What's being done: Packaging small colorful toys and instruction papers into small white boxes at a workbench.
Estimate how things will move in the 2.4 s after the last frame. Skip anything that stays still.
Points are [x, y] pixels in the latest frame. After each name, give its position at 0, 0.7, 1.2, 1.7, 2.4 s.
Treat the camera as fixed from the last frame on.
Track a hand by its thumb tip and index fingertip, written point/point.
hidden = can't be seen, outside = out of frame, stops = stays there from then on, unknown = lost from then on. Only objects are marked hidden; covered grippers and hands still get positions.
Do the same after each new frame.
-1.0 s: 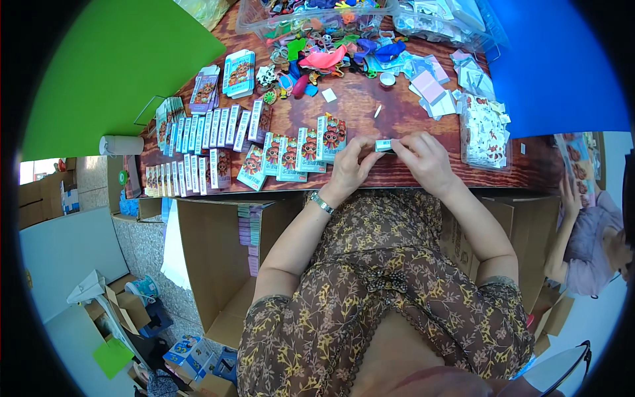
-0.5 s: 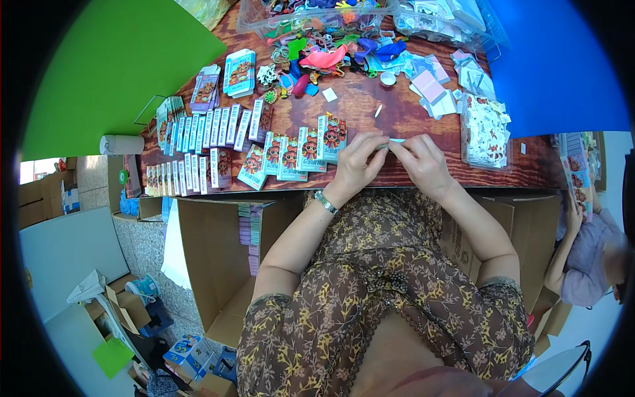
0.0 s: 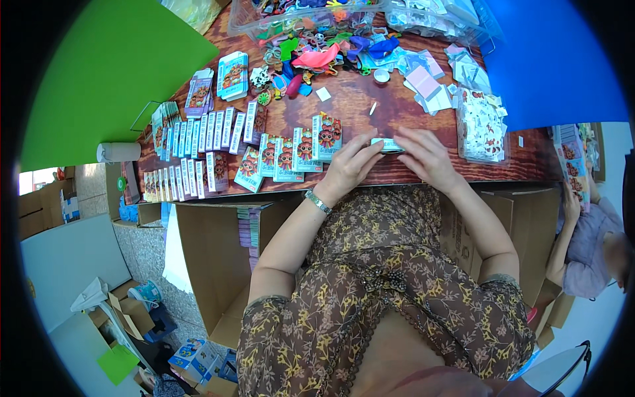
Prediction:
teal cartoon toy box: [387, 146] [379, 145] [365, 139] [342, 133] [335, 149]
teal cartoon toy box: [249, 169] [249, 169] [249, 169] [249, 169] [264, 164]
teal cartoon toy box: [326, 136] [326, 136] [326, 136] [326, 136] [311, 151]
left hand: [379, 156]/[381, 142] [376, 152]/[378, 143] [364, 149]/[365, 140] [272, 194]/[249, 186] [269, 179]/[252, 165]
right hand: [402, 156]/[398, 138] [391, 157]/[391, 141] [369, 153]/[363, 126] [346, 139]/[333, 108] [343, 155]/[308, 122]

